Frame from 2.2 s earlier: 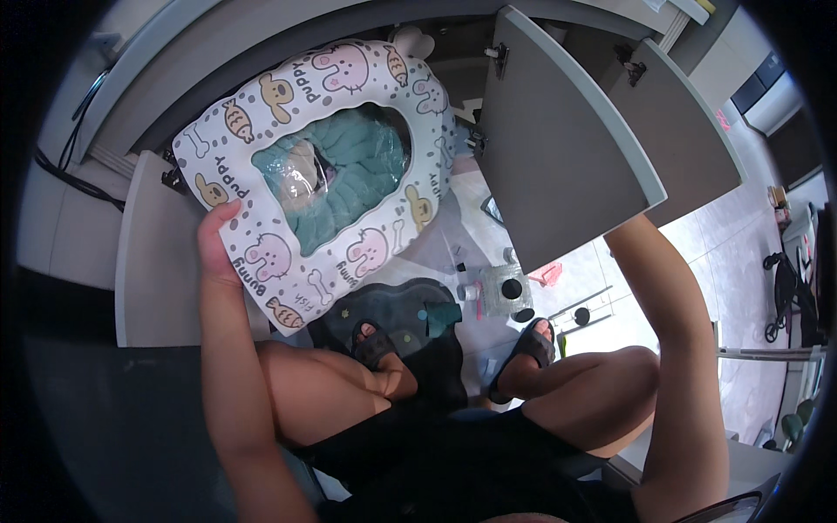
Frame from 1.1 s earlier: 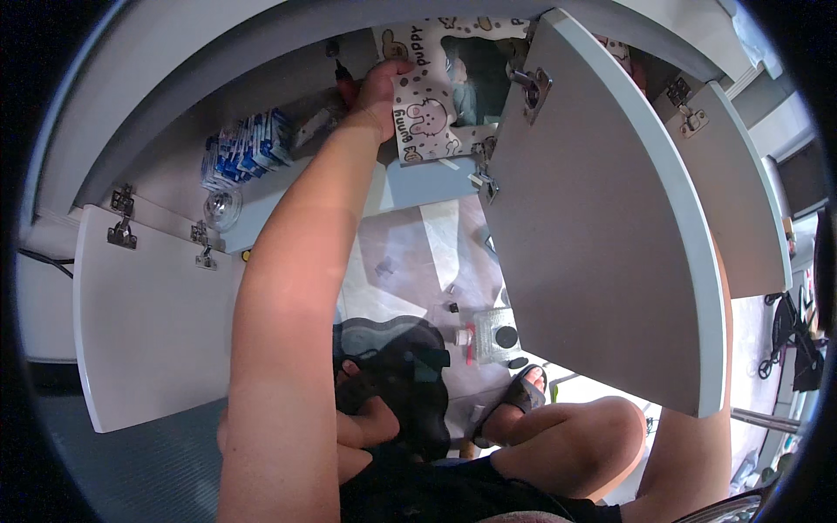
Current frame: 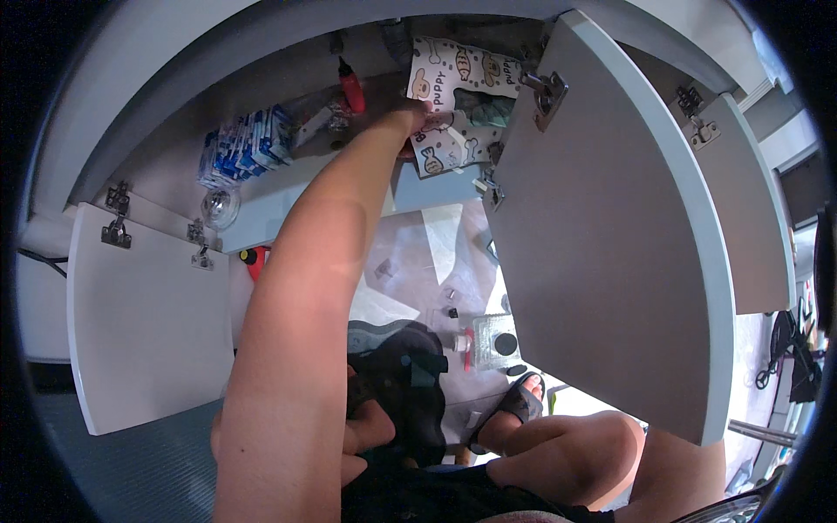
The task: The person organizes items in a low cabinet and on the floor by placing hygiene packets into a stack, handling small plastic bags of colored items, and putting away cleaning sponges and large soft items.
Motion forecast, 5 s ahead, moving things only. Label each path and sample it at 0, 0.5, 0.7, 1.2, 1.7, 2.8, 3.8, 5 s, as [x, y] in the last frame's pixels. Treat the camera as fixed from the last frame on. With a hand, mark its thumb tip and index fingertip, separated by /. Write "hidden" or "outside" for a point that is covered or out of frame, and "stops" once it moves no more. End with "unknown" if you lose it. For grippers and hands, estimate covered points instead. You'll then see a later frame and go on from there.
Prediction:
white puppy-and-bunny printed storage bag: [464, 105] [473, 112] [450, 116] [528, 130] [530, 111] [534, 102] [538, 125] [538, 125]
grey cabinet door: [612, 229] [612, 229] [612, 229] [612, 229] [552, 243] [539, 252] [515, 218] [440, 245]
pale blue bag of yellow-green sponges: hidden hidden hidden [539, 250] [539, 250] [539, 250] [539, 250] [542, 282]
left hand: [434, 99]/[429, 114] [447, 114]/[429, 93] [446, 124]/[446, 110] [475, 161]/[465, 147] [441, 130]/[442, 122] [450, 142]/[441, 120] [466, 184]/[449, 154] [475, 291]/[468, 275]
right hand: [618, 101]/[622, 92] [601, 123]/[606, 117] [573, 124]/[578, 120] [570, 144]/[585, 131] [572, 108]/[573, 82] [544, 157]/[562, 119] [604, 342]/[613, 327] [552, 319]/[566, 306]

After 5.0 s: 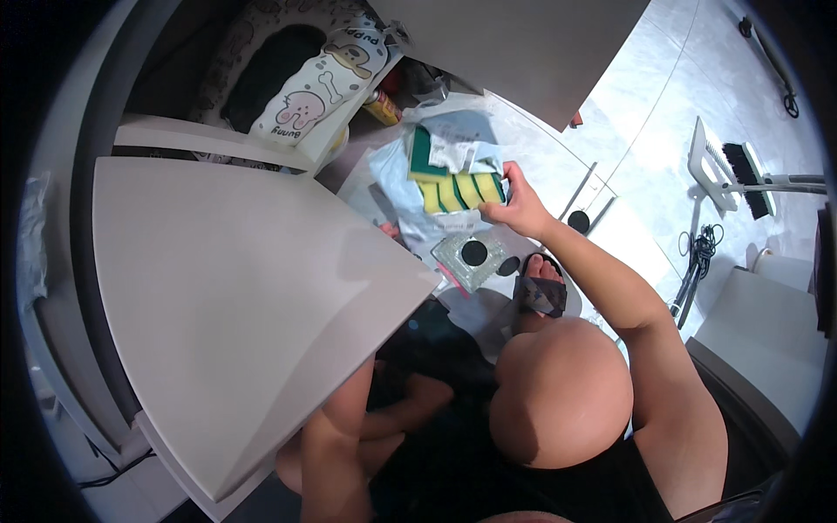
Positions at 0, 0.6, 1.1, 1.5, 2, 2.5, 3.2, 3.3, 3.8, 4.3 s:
grey cabinet door: [249, 307] [253, 300] [253, 300] [253, 300] [253, 300] [253, 300] [253, 300] [253, 300] [253, 300] [284, 287]
pale blue bag of yellow-green sponges: [442, 183] [512, 203] [503, 219] [500, 228] [512, 230] [518, 225] [504, 238] [507, 238] [404, 116] [203, 86]
left hand: [392, 243]/[384, 229] [489, 240]/[480, 218] [450, 229]/[446, 222] [490, 238]/[476, 223] [483, 232]/[472, 213] [496, 233]/[483, 214] [473, 227]/[468, 211] [476, 226]/[473, 210] [444, 240]/[440, 227] [456, 272]/[451, 258]
right hand: [481, 208]/[492, 179] [534, 210]/[553, 171] [549, 208]/[551, 200] [531, 237]/[532, 230] [542, 201]/[548, 173] [552, 191]/[540, 182] [541, 261]/[532, 205] [538, 267]/[537, 202] [454, 171]/[484, 95] [241, 81]/[227, 51]

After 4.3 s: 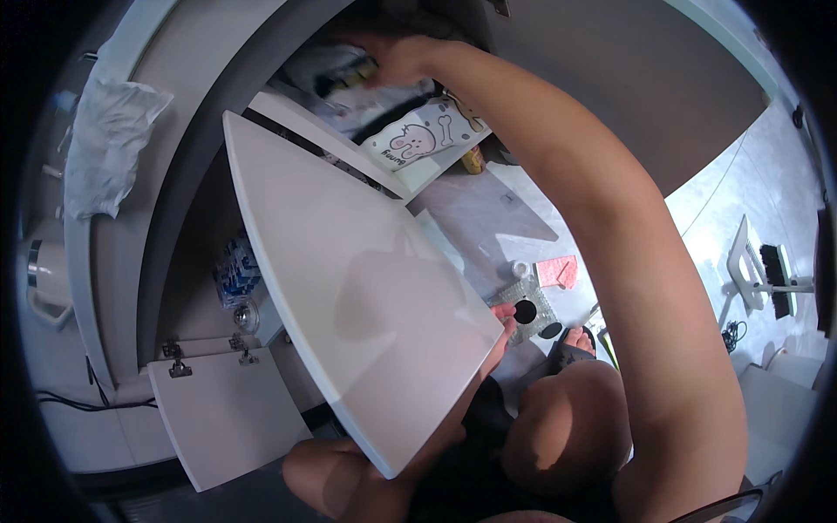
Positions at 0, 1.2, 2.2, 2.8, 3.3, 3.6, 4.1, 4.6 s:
grey cabinet door: [366, 288] [419, 201] stops
pale blue bag of yellow-green sponges: [337, 76] hidden hidden [294, 143] stops
pink sponge packet: [557, 272] [556, 269] [335, 380] [285, 226] [287, 185] [282, 195] [277, 196] [272, 206]
left hand: [508, 320]/[506, 306] [517, 307]/[494, 289] [355, 345]/[363, 321] [286, 306]/[295, 281] [280, 302]/[294, 280] [284, 303]/[298, 282] [289, 301]/[301, 282] [294, 305]/[303, 289]
right hand: [372, 85]/[362, 51] [561, 282]/[572, 251] [433, 415]/[447, 358] [334, 212]/[322, 196] [328, 193]/[329, 170] [331, 189]/[332, 166] [317, 190]/[313, 162] [299, 186]/[303, 158]

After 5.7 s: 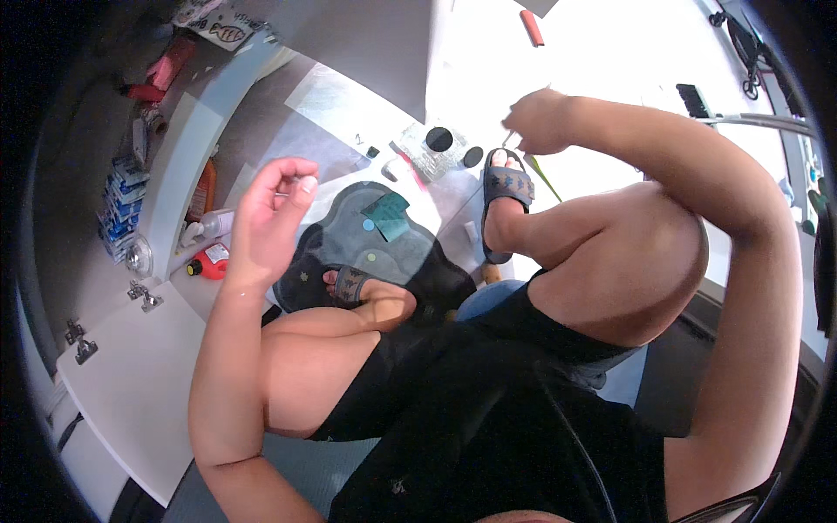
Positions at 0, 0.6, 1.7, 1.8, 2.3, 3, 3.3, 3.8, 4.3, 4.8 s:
black round pad: [439, 139] [439, 139] [437, 136] [452, 135] [447, 171] [462, 167] [462, 172] [437, 181] hidden hidden
black round pad: [472, 157] [467, 159] [482, 122] [463, 134] [459, 165] [461, 168] [461, 173] [435, 184] hidden hidden
black round pad: hidden [534, 122] [499, 112] [479, 122] [478, 148] [465, 163] [464, 168] [439, 179] hidden hidden
small translucent white jar: [394, 170] [394, 170] [394, 170] [394, 170] [394, 170] [394, 170] [394, 170] [394, 170] [385, 179] [248, 166]
left hand: [306, 183]/[310, 172] [408, 246]/[401, 232] [428, 136]/[431, 125] [444, 132]/[447, 123] [439, 162]/[445, 161] [431, 159]/[459, 160] [433, 158]/[461, 155] [429, 160]/[434, 164] [395, 187]/[378, 173] [261, 166]/[245, 170]
right hand: [518, 155]/[513, 138] [477, 161]/[477, 142] [495, 117]/[491, 111] [477, 126]/[474, 122] [470, 155]/[466, 152] [461, 165]/[454, 150] [462, 179]/[460, 161] [461, 179]/[459, 165] [530, 144]/[530, 133] [522, 114]/[517, 108]

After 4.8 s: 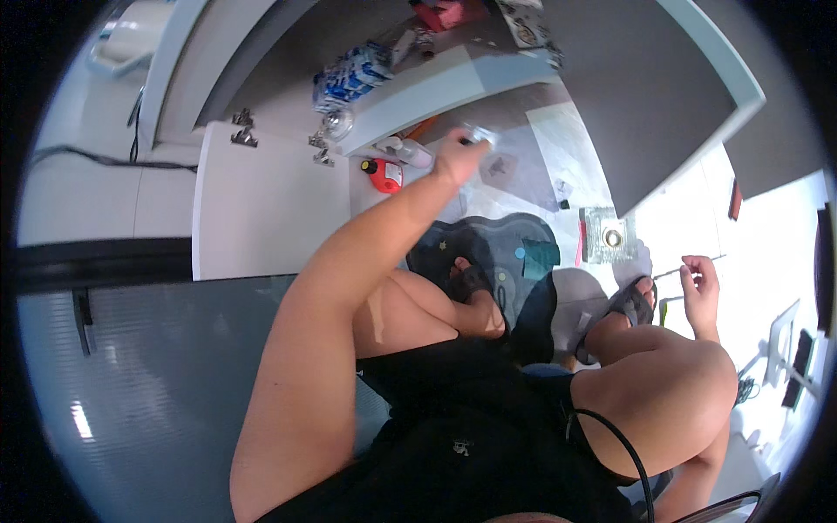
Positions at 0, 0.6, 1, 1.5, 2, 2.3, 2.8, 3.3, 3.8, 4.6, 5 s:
small translucent white jar: [481, 136] [369, 102] [362, 102] stops
small translucent plastic pouch: hidden hidden hidden hidden hidden hidden hidden [554, 224] [550, 220] [559, 199] [557, 229]
small white clip: hidden hidden hidden hidden hidden hidden [532, 248] [505, 232] [517, 235] [497, 172] [536, 218]
left hand: [491, 145]/[476, 136] [379, 111]/[373, 117] [478, 140]/[475, 136] [577, 315]/[580, 316] [569, 255]/[570, 262] [538, 219]/[538, 223] [530, 255]/[526, 242] [512, 234]/[504, 235] [523, 234]/[515, 233] [504, 178]/[495, 170] [550, 230]/[546, 233]
right hand: [688, 270]/[688, 263] [714, 287]/[713, 284] [694, 345]/[693, 342] [678, 399]/[677, 394] [660, 277]/[658, 273] [654, 296]/[657, 282] [571, 315]/[571, 285] [552, 238]/[564, 227] [549, 227]/[553, 211] [552, 209]/[565, 192] [559, 232]/[576, 226]

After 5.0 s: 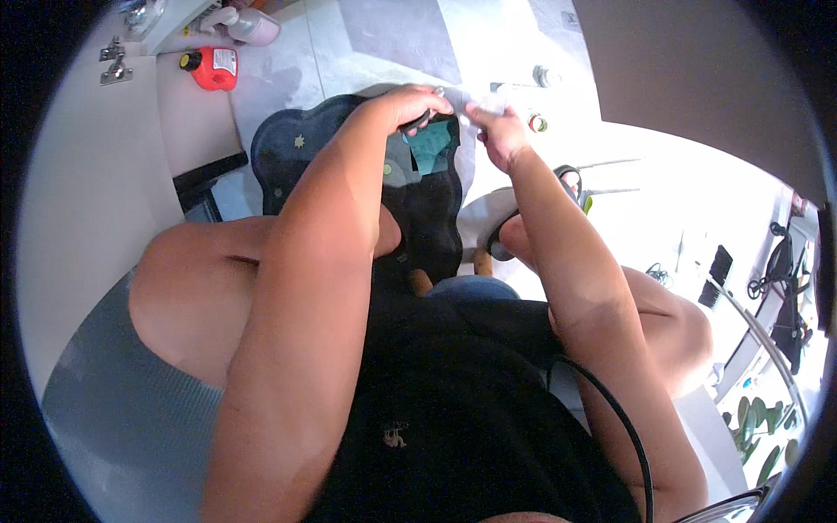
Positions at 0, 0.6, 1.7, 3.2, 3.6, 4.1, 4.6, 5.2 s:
black round pad: [415, 124] [406, 79] outside hidden hidden hidden hidden hidden
black round pad: [415, 124] [406, 79] outside hidden hidden hidden hidden hidden
black round pad: [415, 124] [406, 79] outside hidden hidden hidden hidden hidden
small translucent plastic pouch: [464, 105] [443, 70] hidden hidden hidden hidden hidden hidden
left hand: [457, 107]/[450, 110] [435, 51]/[450, 62] unknown
right hand: [470, 109]/[486, 102] [449, 68]/[445, 61] unknown

